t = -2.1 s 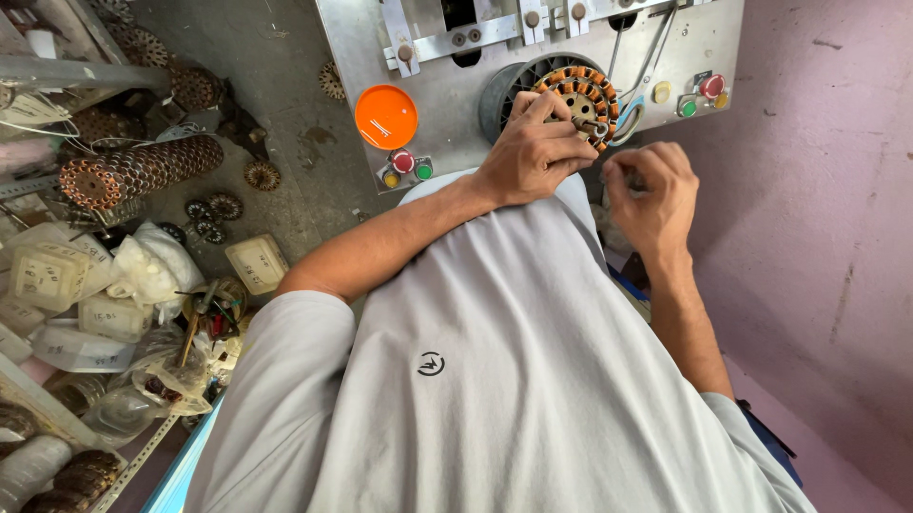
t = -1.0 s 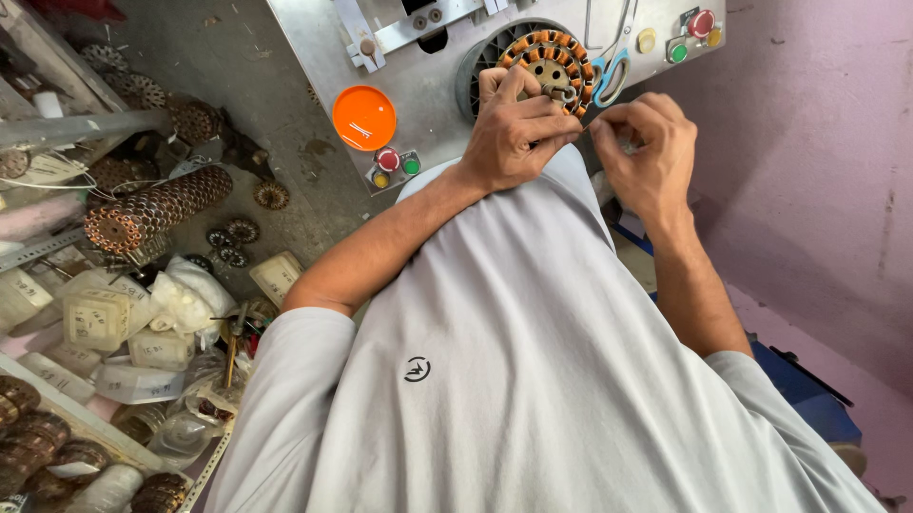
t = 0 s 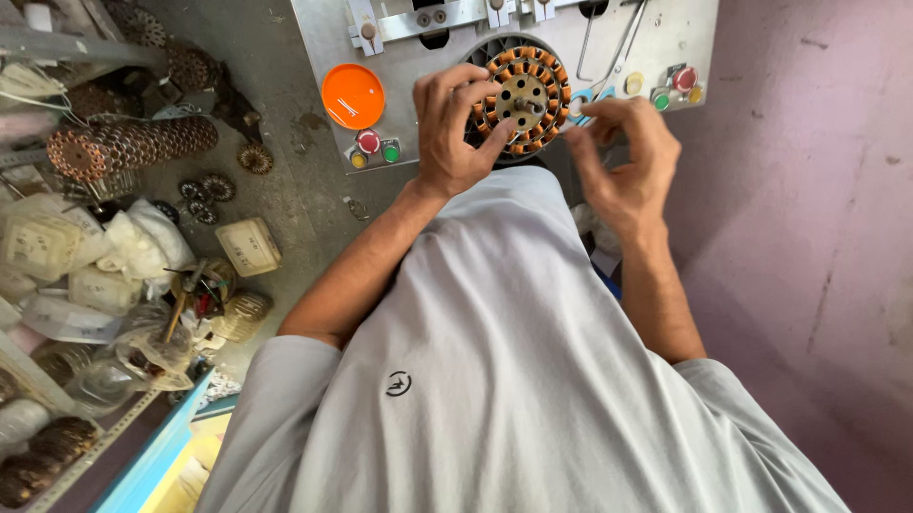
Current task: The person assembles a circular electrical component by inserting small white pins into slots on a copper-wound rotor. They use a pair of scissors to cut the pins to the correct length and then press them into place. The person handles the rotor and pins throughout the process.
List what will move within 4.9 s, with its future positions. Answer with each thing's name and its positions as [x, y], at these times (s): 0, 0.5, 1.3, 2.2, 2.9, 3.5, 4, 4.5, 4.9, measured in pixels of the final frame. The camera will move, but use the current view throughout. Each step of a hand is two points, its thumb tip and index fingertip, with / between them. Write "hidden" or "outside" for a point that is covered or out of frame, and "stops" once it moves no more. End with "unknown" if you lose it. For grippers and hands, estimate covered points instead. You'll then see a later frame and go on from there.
copper-wound rotor with pale core and fitted shaft: [522, 101] [610, 137] [361, 250] outside hidden hidden hidden hidden hidden
copper-wound rotor with rusty brown core: [74, 151] [74, 151] [74, 151] [74, 151] [74, 151] [74, 151] [34, 133] [21, 128] [96, 100]
left hand: [513, 118]/[491, 87] [563, 168]/[527, 140] [379, 264]/[368, 246] [106, 263]/[86, 261] [84, 248]/[76, 240] [95, 248]/[94, 246] [199, 270]/[196, 275] [222, 294]/[223, 300] [202, 231]/[204, 232]
right hand: [574, 126]/[588, 111] [609, 134]/[619, 128] [393, 167]/[389, 179] [18, 201]/[45, 210] unknown

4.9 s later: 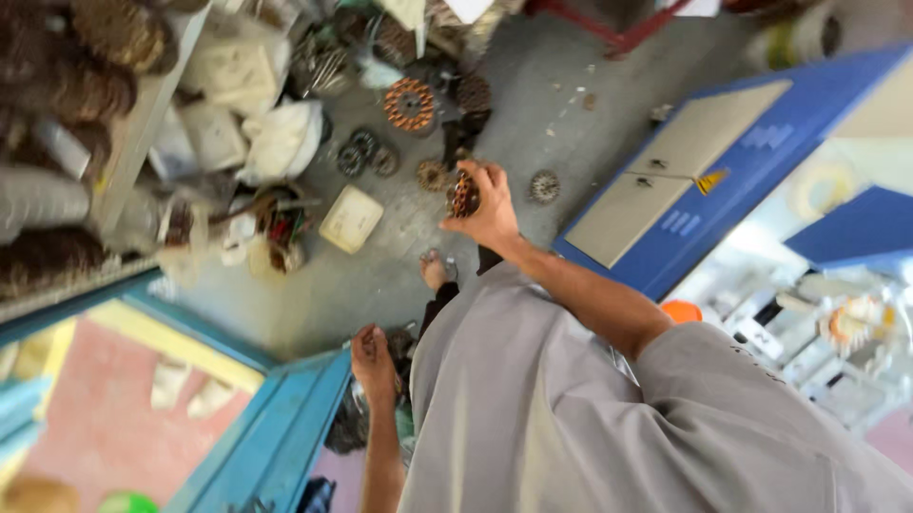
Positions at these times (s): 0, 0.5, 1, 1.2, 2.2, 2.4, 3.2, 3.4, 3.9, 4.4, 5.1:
copper-wound rotor with rusty brown core: [462, 195] [562, 331] [665, 477] [702, 509] outside outside outside outside outside outside [760, 512]
left hand: [376, 330]/[370, 326] [609, 406]/[621, 366] outside outside outside outside outside outside outside outside outside
right hand: [441, 225]/[459, 163] [600, 437]/[674, 390] outside outside unknown

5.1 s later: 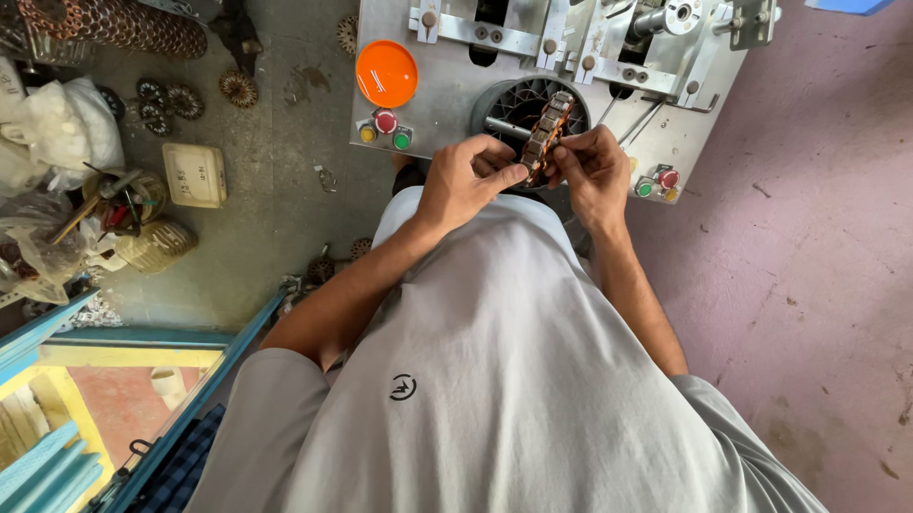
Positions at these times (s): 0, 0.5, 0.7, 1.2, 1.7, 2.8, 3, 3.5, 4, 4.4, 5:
copper-wound rotor with rusty brown core: [545, 137] [540, 126] [547, 125] [550, 121] [554, 138] [550, 119] [553, 122] [557, 127] [556, 118] [556, 121] [553, 134]
steel shaft: [514, 131] [556, 134] [563, 133] [535, 120] [573, 147] [533, 118] [536, 120] [537, 126] [537, 116] [570, 131] [528, 128]
left hand: [525, 171]/[508, 158] [529, 185]/[569, 62] [535, 181]/[575, 78] [531, 176]/[572, 53] [534, 197]/[572, 111] [508, 115]/[529, 56] [535, 128]/[555, 67] [509, 98]/[522, 75] [526, 117]/[546, 81] [540, 114]/[538, 104] [509, 133]/[528, 81]
right hand: [559, 146]/[566, 147] [553, 130]/[556, 136] [555, 136]/[560, 137] [556, 137]/[564, 128] [568, 148]/[574, 140] [567, 142]/[603, 123] [518, 163]/[584, 113] [522, 168]/[589, 118] [537, 160]/[601, 115] [543, 143]/[578, 118] [567, 143]/[571, 132]

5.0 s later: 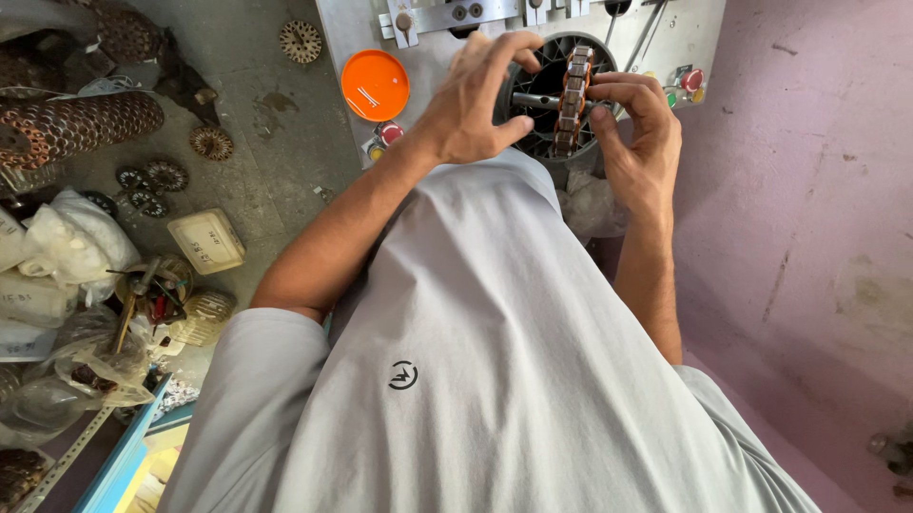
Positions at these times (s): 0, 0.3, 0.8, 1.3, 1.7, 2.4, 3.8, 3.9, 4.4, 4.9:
copper-wound rotor with rusty brown core: [572, 100] [576, 103] [575, 115] [582, 102] [594, 103] [569, 121] [567, 109] stops
steel shaft: [542, 101] [553, 103] [555, 110] [552, 105] [547, 96] [544, 109] [580, 114] [578, 113] hidden hidden
left hand: [523, 113]/[530, 52] [551, 94]/[556, 63] [553, 106]/[555, 88] [515, 92]/[511, 87] [519, 80]/[510, 76] [568, 87]/[575, 58] [553, 103]/[544, 91] [547, 101]/[540, 91] [534, 89]/[543, 48] [540, 95]/[553, 53]
right hand: [590, 105]/[592, 92] [564, 127]/[600, 63] [558, 179]/[571, 65] [550, 140]/[576, 54] [555, 99]/[557, 91] [571, 79]/[586, 73] [588, 113]/[594, 104] [585, 117]/[590, 101] [582, 110]/[589, 96] [589, 110]/[595, 101]

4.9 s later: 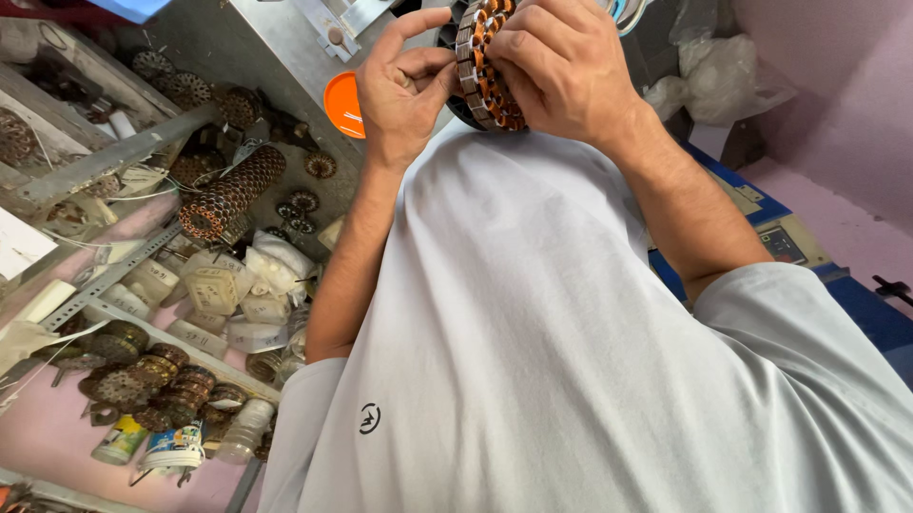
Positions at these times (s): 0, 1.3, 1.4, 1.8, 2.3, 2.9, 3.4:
left hand: [462, 65]/[444, 15] [477, 89]/[458, 24] [475, 86]/[456, 21] [473, 91]/[453, 25] [470, 89]/[450, 20] [445, 69]/[433, 14] [458, 31]/outside

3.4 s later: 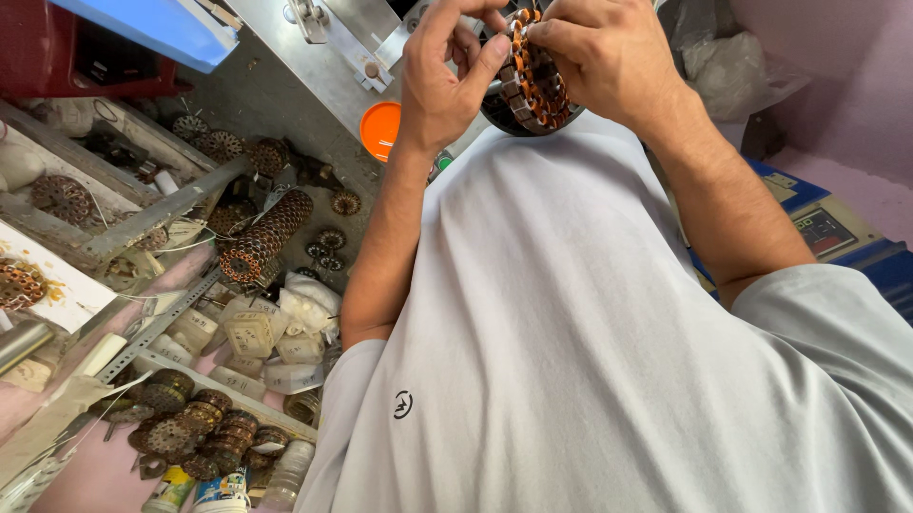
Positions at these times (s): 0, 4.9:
left hand: [504, 38]/[497, 6] [558, 35]/[558, 23]
right hand: [565, 46]/[543, 39] outside

